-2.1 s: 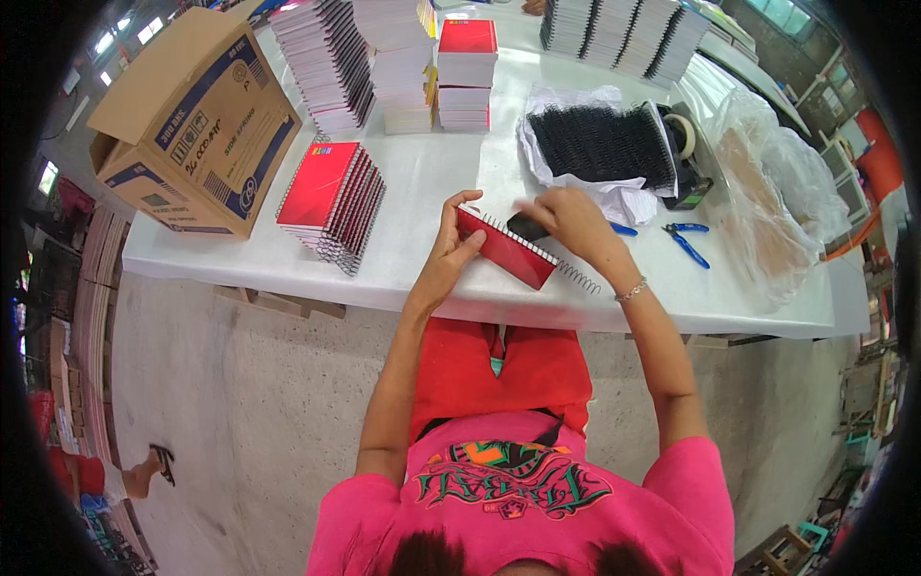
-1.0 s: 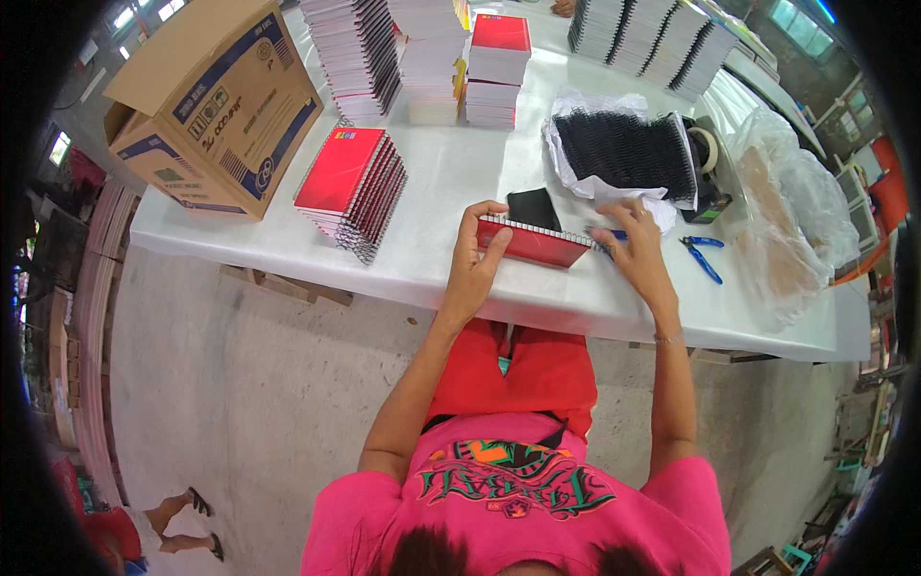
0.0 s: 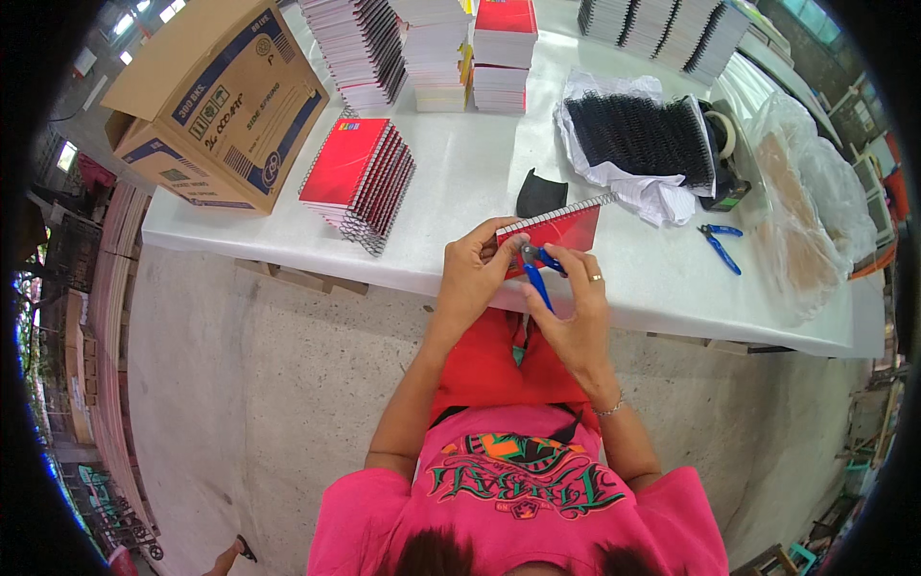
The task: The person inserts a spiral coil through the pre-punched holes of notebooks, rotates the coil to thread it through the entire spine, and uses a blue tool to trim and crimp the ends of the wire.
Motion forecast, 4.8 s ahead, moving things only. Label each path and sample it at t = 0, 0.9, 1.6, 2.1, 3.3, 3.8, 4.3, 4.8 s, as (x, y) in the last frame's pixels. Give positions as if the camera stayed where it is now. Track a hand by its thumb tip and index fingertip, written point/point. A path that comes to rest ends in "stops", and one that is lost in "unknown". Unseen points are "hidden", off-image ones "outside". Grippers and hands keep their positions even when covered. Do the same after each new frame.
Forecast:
red notebook: (554, 236) (552, 238) (523, 224) (329, 151) (348, 156) stops
red notebook: (505, 16) (505, 16) (505, 16) (505, 16) (523, 13) outside (513, 135) (507, 138)
blue-handled cutting pliers: (538, 269) (521, 279) (549, 271) (652, 242) stops
black spiral coil: (555, 215) (549, 216) (520, 198) (304, 133) (318, 143) stops
left hand: (519, 239)/(518, 223) (505, 251)/(512, 232) (489, 232)/(483, 219) (296, 151)/(292, 160) (295, 176)/(274, 176) (283, 169)/(277, 164) (258, 207)/(270, 194) (273, 169)/(299, 152)
right hand: (527, 290)/(550, 246) (517, 299)/(538, 258) (557, 281)/(553, 271) (642, 216)/(646, 198) (529, 17)/(540, 26) (558, 19)/(570, 12) (537, 128)/(537, 112) (380, 89)/(376, 110)

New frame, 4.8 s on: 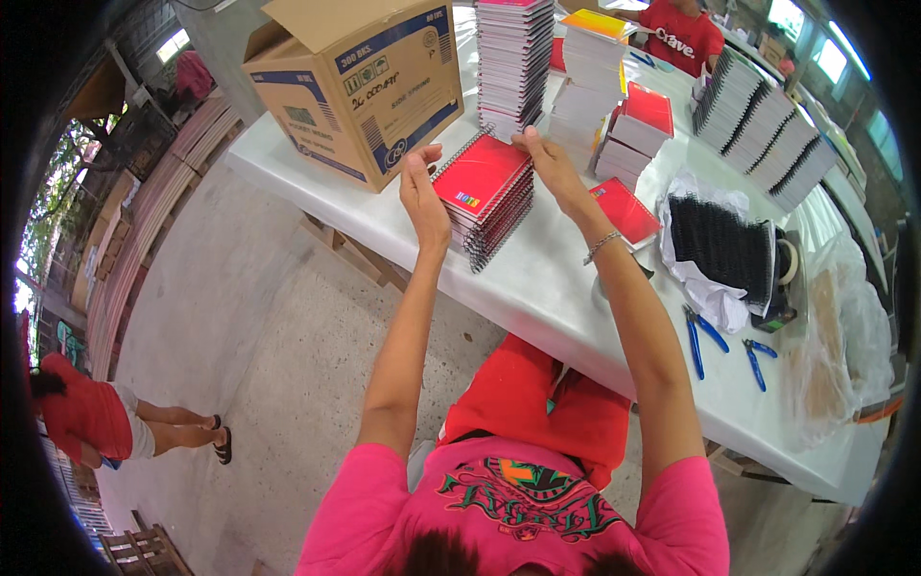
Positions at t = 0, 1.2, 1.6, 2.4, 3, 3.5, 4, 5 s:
red notebook: (626, 213) (626, 213) (626, 213) (615, 216) (648, 198) (651, 313) (643, 314) (640, 318)
black rubber pad: (630, 277) (630, 277) (630, 277) (630, 277) (626, 272) (640, 261) stops
left hand: (411, 155)/(437, 150) (411, 158)/(443, 157) (414, 168)/(445, 161) (364, 215)/(391, 175) (607, 296)/(611, 265) (628, 310)/(650, 284) (619, 303)/(633, 290) (648, 328)/(638, 298)
right hand: (528, 126)/(512, 142) (526, 133)/(512, 158) (536, 137)/(513, 170) (617, 223)/(638, 202) (649, 208)/(656, 187) (660, 329)/(664, 303) (716, 294)/(714, 267) (735, 249)/(743, 243)

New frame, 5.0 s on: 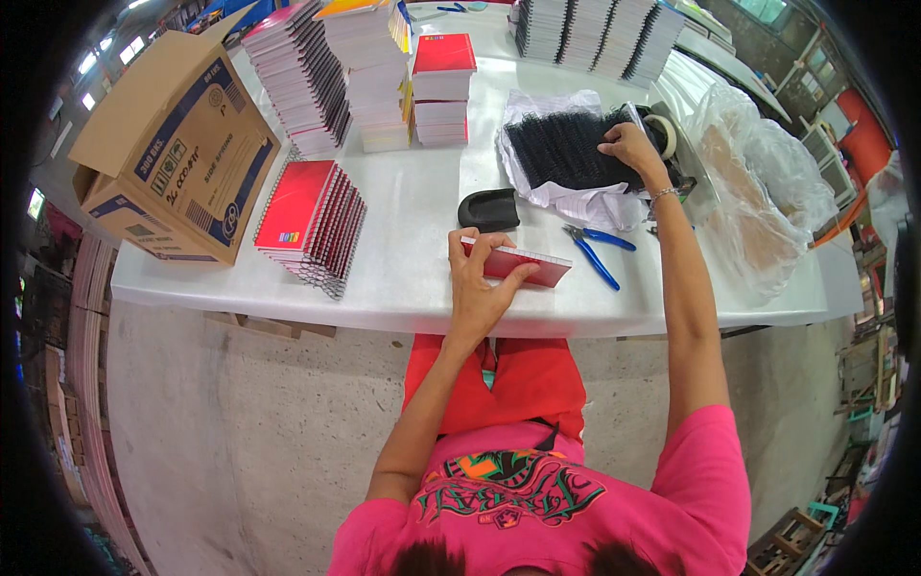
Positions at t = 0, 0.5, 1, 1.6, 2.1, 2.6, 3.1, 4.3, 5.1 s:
red notebook: (515, 265) (512, 266) (515, 266) (513, 263) (484, 266) (443, 269) (427, 268) (466, 266) (470, 263)
black rubber pad: (488, 210) (488, 210) (488, 210) (488, 210) (488, 210) (486, 213) (520, 246) (536, 240) (512, 247)
black spiral coil: hidden (617, 132) (601, 257) (592, 264) (565, 262) (532, 266) (520, 277) (541, 278) (519, 273)
left hand: (532, 269)/(506, 245) (533, 272)/(505, 247) (530, 269)/(500, 245) (527, 264)/(499, 242) (504, 266)/(472, 245) (464, 270)/(428, 249) (445, 270)/(408, 249) (477, 265)/(443, 227) (461, 261)/(441, 210)
right hand: (599, 146)/(606, 137) (616, 132)/(611, 123) (589, 261)/(580, 251) (580, 264)/(578, 264) (539, 262)/(546, 254) (502, 231)/(506, 217) (534, 270)/(534, 245) (546, 251)/(545, 244) (525, 254)/(523, 245)

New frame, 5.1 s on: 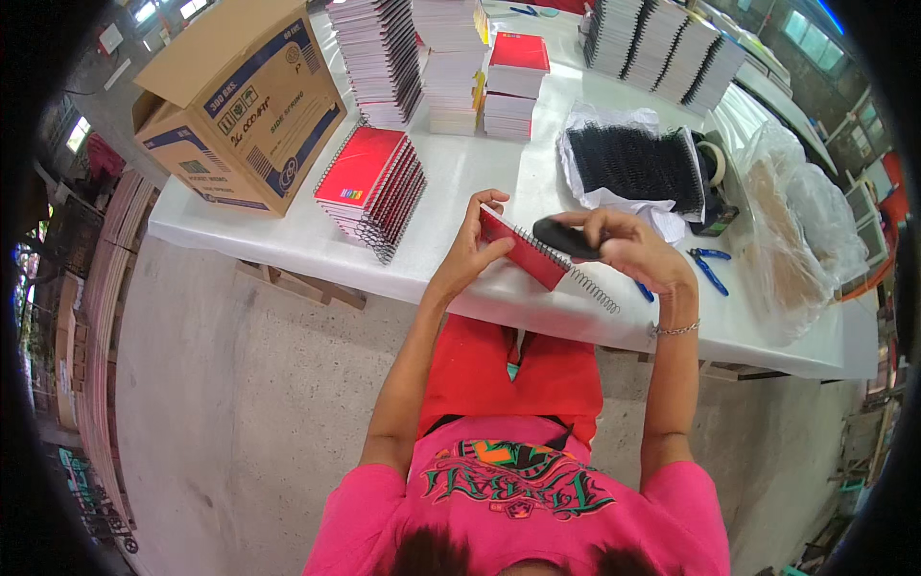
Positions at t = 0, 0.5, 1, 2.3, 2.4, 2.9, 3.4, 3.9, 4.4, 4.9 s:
red notebook: (522, 249) (535, 257) (534, 259) (543, 260) (547, 258) (558, 255) (557, 259) (561, 259) (548, 256) (343, 110)
black rubber pad: (566, 239) (571, 196) (550, 234) (550, 226) stops
blue-handled cutting pliers: (643, 285) (643, 285) (643, 285) (630, 256) (638, 259) (553, 276) (544, 280) (532, 301) (546, 318) (637, 265)
black spiral coil: (567, 266) (567, 240) (565, 259) (557, 240) (561, 235) (554, 235) (551, 241) (558, 243) (552, 240) (355, 76)
left hand: (512, 248)/(501, 198) (508, 237)/(505, 215) (506, 244)/(508, 225) (519, 249)/(516, 227) (519, 247)/(515, 234) (520, 252)/(515, 248) (515, 260)/(513, 250) (513, 275)/(519, 254) (506, 269)/(510, 243) (307, 87)/(324, 67)
right hand: (576, 249)/(574, 241) (599, 195)/(591, 199) (564, 247)/(569, 245) (621, 274)/(644, 243) (631, 276)/(654, 246) (537, 302)/(562, 258) (529, 309)/(552, 264) (523, 326)/(541, 278) (558, 303)/(535, 304) (639, 253)/(644, 234)

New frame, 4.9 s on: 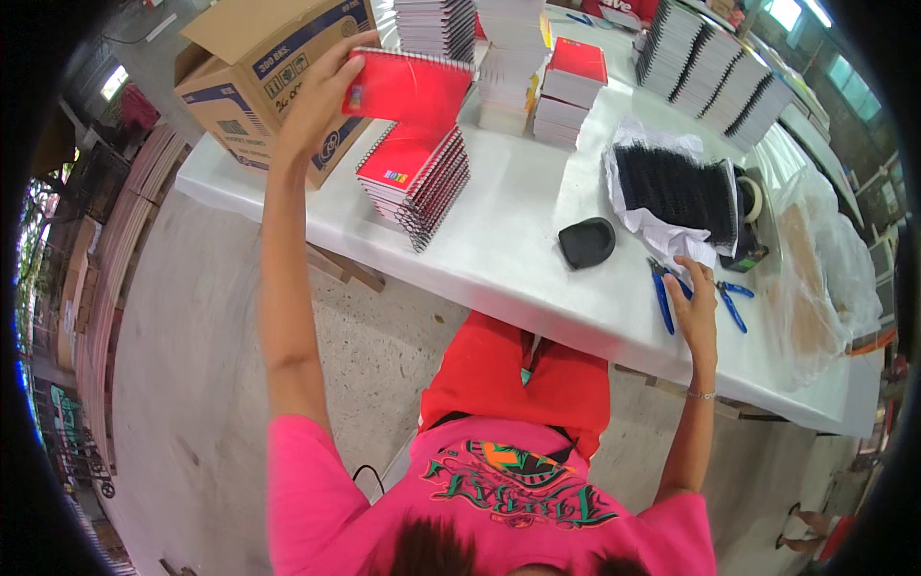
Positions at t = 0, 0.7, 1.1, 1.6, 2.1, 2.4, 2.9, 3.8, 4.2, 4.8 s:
red notebook: (409, 88) (410, 156) (414, 148) stops
red notebook: (577, 59) (577, 59) (580, 61) (580, 59) (577, 247) (568, 281) (537, 256) stops
black spiral coil: hidden hidden hidden hidden hidden hidden (721, 182) (627, 272) (623, 277) (622, 278)
left hand: (368, 60)/(387, 44) (465, 114)/(480, 131) (461, 115)/(477, 131) (477, 103)/(493, 93) (558, 173)/(592, 216) (575, 255)/(580, 245) (556, 272)/(558, 253) (583, 277)/(565, 257) (582, 279)/(568, 259) (579, 276)/(564, 250)
right hand: (670, 278)/(677, 260) (621, 140)/(619, 137) (584, 79)/(586, 53) (584, 83)/(576, 66) (628, 209)/(604, 204) (658, 205)/(649, 192) (712, 191)/(712, 180) (611, 276)/(606, 258) (605, 283)/(604, 266) (608, 274)/(604, 270)

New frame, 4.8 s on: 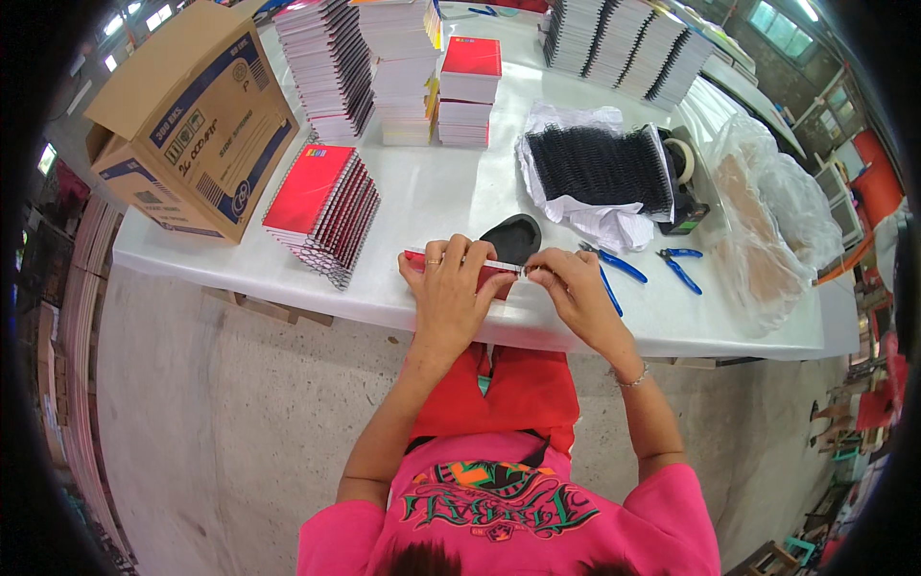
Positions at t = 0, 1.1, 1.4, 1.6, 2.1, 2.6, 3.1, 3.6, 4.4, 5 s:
red notebook: (463, 271) (442, 271) (451, 278) (459, 277) (466, 275) (477, 275) (484, 275) (495, 274) (498, 273) (503, 274)
black rubber pad: (511, 239) (509, 242) (539, 257) (522, 265) (530, 243) (531, 244) (519, 256) (538, 209) (544, 201) (504, 224)
black spiral coil: (553, 274) (531, 293) (536, 316) (544, 318) (535, 306) (543, 298) (537, 294) (540, 285) (531, 276) (527, 271)
left hand: (508, 281)/(486, 258) (446, 275)/(414, 246) (465, 288)/(425, 247) (472, 289)/(432, 246) (478, 286)/(442, 234) (481, 280)/(445, 218) (472, 271)/(462, 226) (476, 263)/(471, 222) (477, 260)/(473, 213) (477, 259)/(472, 212)
right hand: (536, 273)/(532, 269) (512, 265)/(517, 239) (569, 261)/(551, 261) (537, 285)/(542, 282) (530, 273)/(536, 269) (533, 261)/(539, 251) (523, 224)/(544, 245) (540, 185)/(546, 215) (535, 164)/(538, 210) (495, 184)/(517, 210)

